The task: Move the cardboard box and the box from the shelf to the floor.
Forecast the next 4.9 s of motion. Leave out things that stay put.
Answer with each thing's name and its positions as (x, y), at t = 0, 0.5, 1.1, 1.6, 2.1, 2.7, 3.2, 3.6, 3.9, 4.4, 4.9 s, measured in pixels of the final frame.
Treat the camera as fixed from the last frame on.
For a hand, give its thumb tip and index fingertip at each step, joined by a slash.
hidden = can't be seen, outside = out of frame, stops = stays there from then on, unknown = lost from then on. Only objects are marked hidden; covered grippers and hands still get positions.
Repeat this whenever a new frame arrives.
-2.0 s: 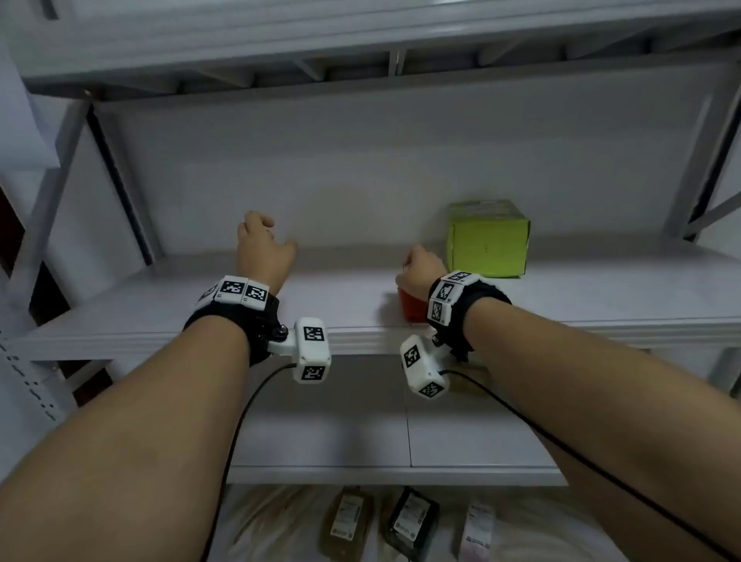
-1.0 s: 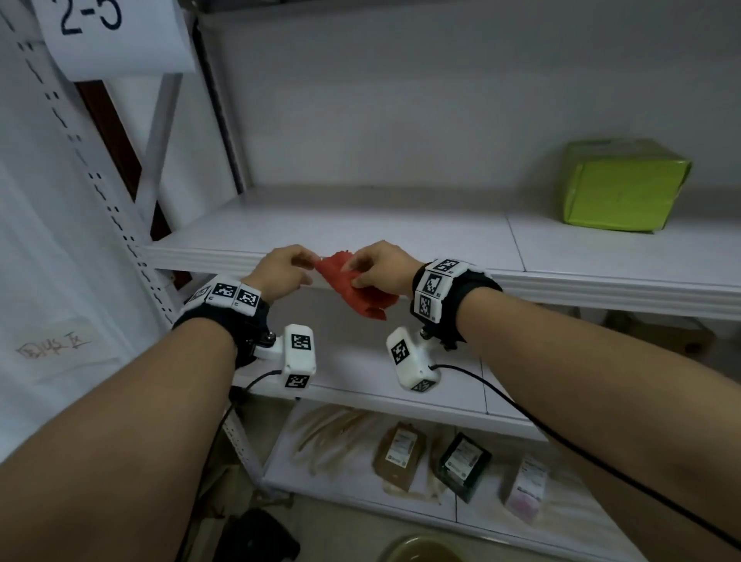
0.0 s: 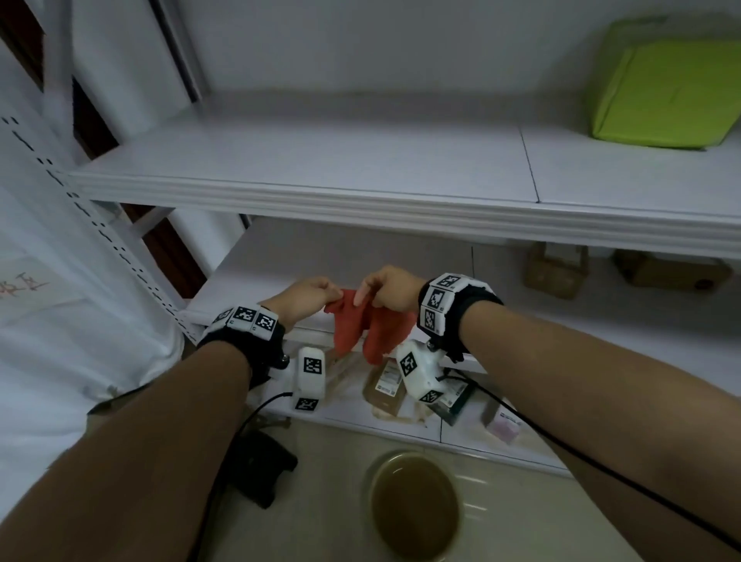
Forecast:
red rag: (370, 327) (375, 368) (365, 414) (379, 442) (389, 426) (416, 423) (436, 397) (439, 391) (427, 396) (384, 405) (326, 425)
brown cardboard box with white label: (386, 387) (386, 387) (386, 387) (386, 387) (386, 387) (386, 387) (391, 381) (392, 378) (386, 375) (327, 382) (251, 434)
left hand: (342, 295)/(337, 304) (361, 338)/(360, 342) (359, 385)/(354, 391) (372, 407)/(366, 410) (368, 413)/(373, 409) (401, 415)/(412, 412) (394, 401)/(390, 382) (402, 403)/(385, 376) (395, 399)/(380, 374) (338, 408)/(318, 386) (268, 447)/(238, 438)
right hand: (382, 302)/(355, 304) (381, 350)/(367, 358) (360, 411)/(366, 406) (388, 417)/(388, 418) (398, 415)/(400, 416) (417, 407)/(413, 407) (443, 389)/(436, 385) (448, 381)/(443, 382) (431, 385)/(432, 383) (384, 397)/(382, 394) (325, 412)/(323, 413)

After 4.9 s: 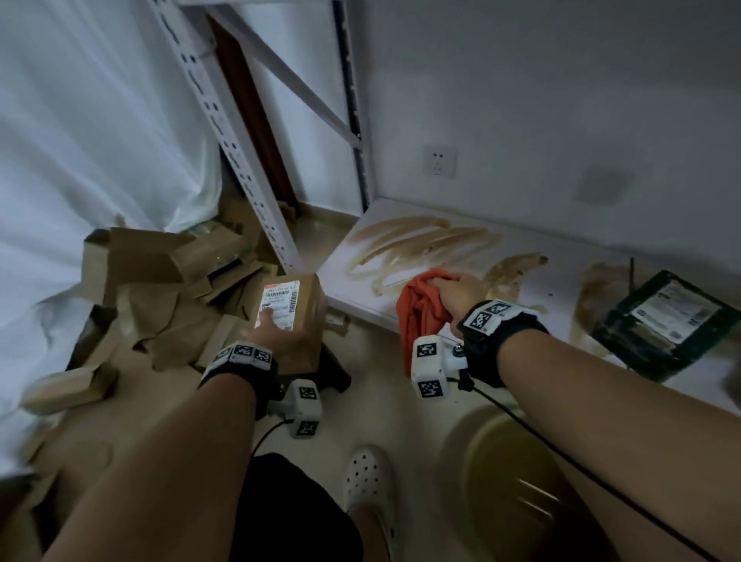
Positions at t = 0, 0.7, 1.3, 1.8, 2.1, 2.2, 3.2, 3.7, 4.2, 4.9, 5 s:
red rag: (420, 311) (412, 315) (523, 332) (709, 340) outside outside (649, 301) (441, 289) (417, 303) (580, 321) (625, 333)
brown cardboard box with white label: (289, 319) (279, 339) (274, 332) (274, 332) (274, 332) (274, 332) (274, 332) hidden hidden hidden hidden
dark green box with white label: (666, 324) (666, 324) (666, 324) (666, 324) (660, 321) (661, 322) (494, 257) (274, 298) (257, 329) (274, 332) (274, 332)
left hand: (309, 332)/(265, 309) (296, 355)/(260, 338) (412, 307)/(408, 271) (607, 317)/(617, 275) (693, 355)/(683, 305) (714, 364)/(696, 313) (531, 294)/(501, 248) (309, 320)/(270, 294) (293, 342)/(252, 325) (451, 305)/(452, 272) (496, 302)/(497, 270)
right hand: (423, 285)/(418, 286) (410, 291)/(408, 289) (535, 299)/(528, 309) (738, 314)/(717, 322) outside outside (678, 272)/(654, 277) (457, 262)/(446, 268) (427, 275)/(422, 286) (601, 290)/(582, 302) (645, 299)/(627, 314)

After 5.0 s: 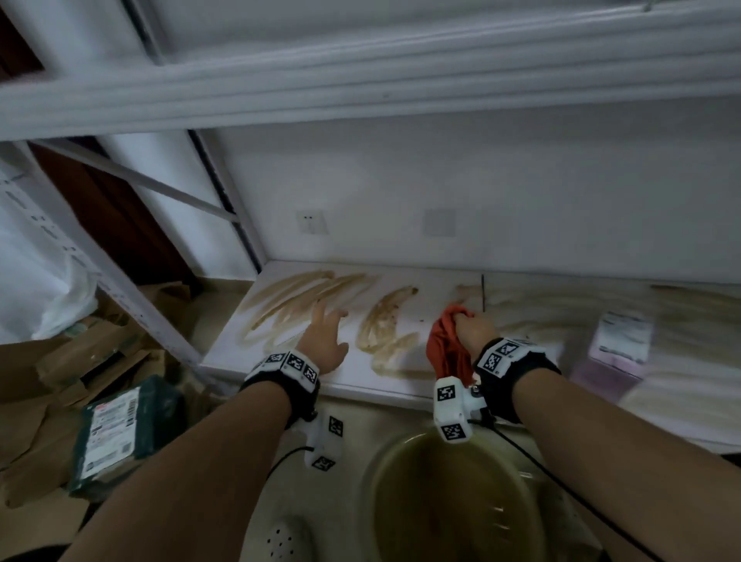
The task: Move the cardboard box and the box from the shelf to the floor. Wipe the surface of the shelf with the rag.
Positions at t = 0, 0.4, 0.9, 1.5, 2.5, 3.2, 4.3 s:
red rag: (447, 345) (593, 352) (637, 363) (611, 358) (339, 343) (249, 360) (266, 349)
pink box with white label: (614, 353) (614, 353) (597, 338) (583, 330) (218, 309) (93, 397) (85, 401)
left hand: (346, 342)/(346, 312) (502, 333)/(505, 302) (620, 358)/(606, 323) (604, 353)/(595, 309) (219, 337)/(187, 305) (88, 402)/(39, 402) (214, 328)/(216, 336)
right hand: (455, 314)/(444, 329) (619, 328)/(631, 333) (649, 341)/(638, 343) (637, 327)/(627, 333) (341, 318)/(334, 319) (237, 340)/(235, 334) (271, 304)/(273, 316)

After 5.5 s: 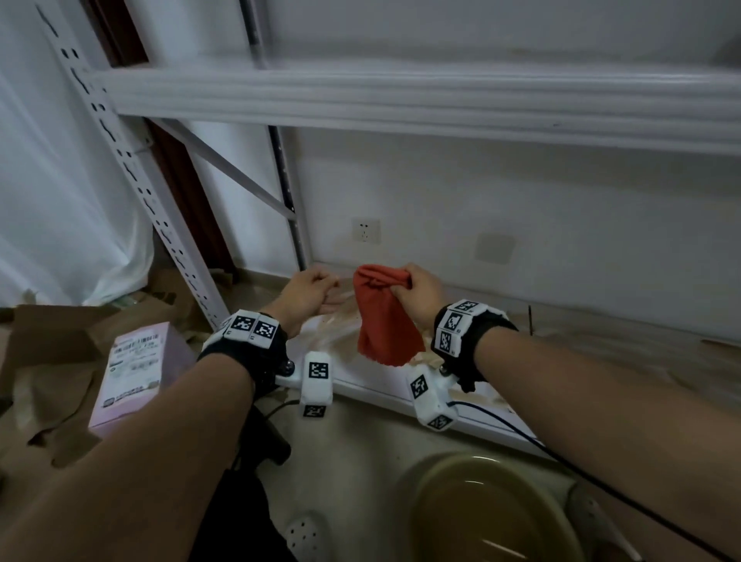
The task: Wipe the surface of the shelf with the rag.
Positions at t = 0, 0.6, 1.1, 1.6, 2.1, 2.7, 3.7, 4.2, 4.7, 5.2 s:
red rag: (384, 315) (361, 335) (350, 368) (333, 362) (339, 361) (327, 347) (308, 349) (318, 340) (301, 324) (302, 336)
left hand: (336, 275)/(340, 282) (293, 329)/(297, 331) (277, 344)/(282, 344) (269, 341)/(273, 343) (263, 339)/(267, 342) (262, 342)/(264, 347) (272, 354)/(269, 358) (266, 357)/(259, 361) (264, 355)/(258, 356) (266, 348)/(263, 350)
right hand: (393, 285)/(393, 280) (368, 322)/(359, 302) (354, 381)/(338, 361) (332, 383)/(309, 372) (341, 377)/(319, 361) (339, 357)/(315, 340) (303, 363)/(283, 351) (313, 356)/(294, 342) (295, 335)/(276, 324) (295, 351)/(274, 342)

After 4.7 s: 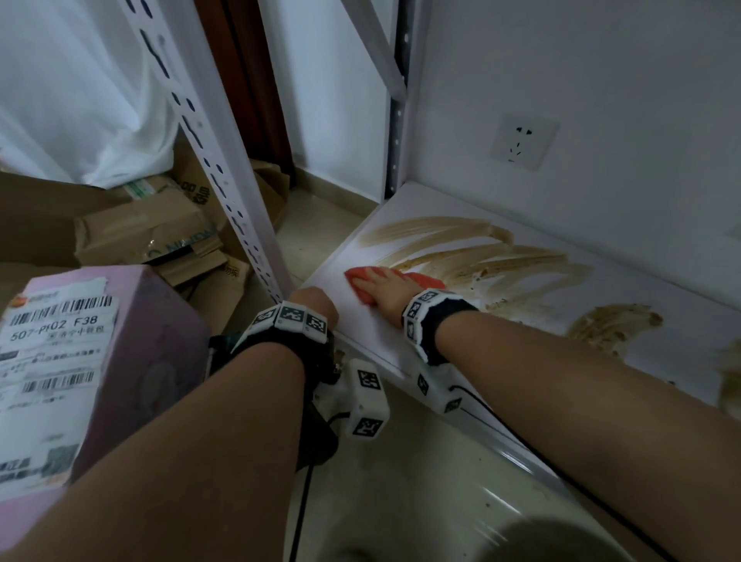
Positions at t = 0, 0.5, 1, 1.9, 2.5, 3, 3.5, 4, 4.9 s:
red rag: (388, 283) (389, 306) (423, 306) (408, 304) (385, 297) (398, 274) (375, 267) (391, 293) (386, 274)
left hand: (324, 323)/(314, 318) (331, 314)/(323, 313) (336, 319)/(322, 315) (379, 289)/(384, 283) (327, 275)/(320, 277) (327, 281)/(324, 293) (328, 285)/(326, 291) (334, 297)/(327, 291) (330, 293)/(328, 299)
right hand: (377, 299)/(349, 274) (375, 329)/(342, 305) (410, 327)/(380, 300) (409, 330)/(397, 292) (386, 329)/(360, 297) (398, 292)/(385, 272) (385, 287)/(371, 270) (395, 307)/(376, 290) (383, 290)/(385, 268)

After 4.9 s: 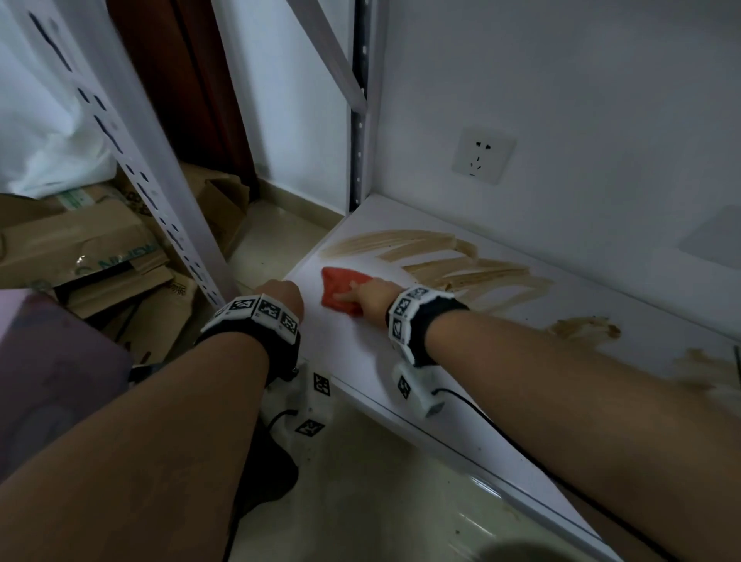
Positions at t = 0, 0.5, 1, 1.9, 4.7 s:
red rag: (345, 290) (355, 292) (364, 293) (350, 277) (373, 271)

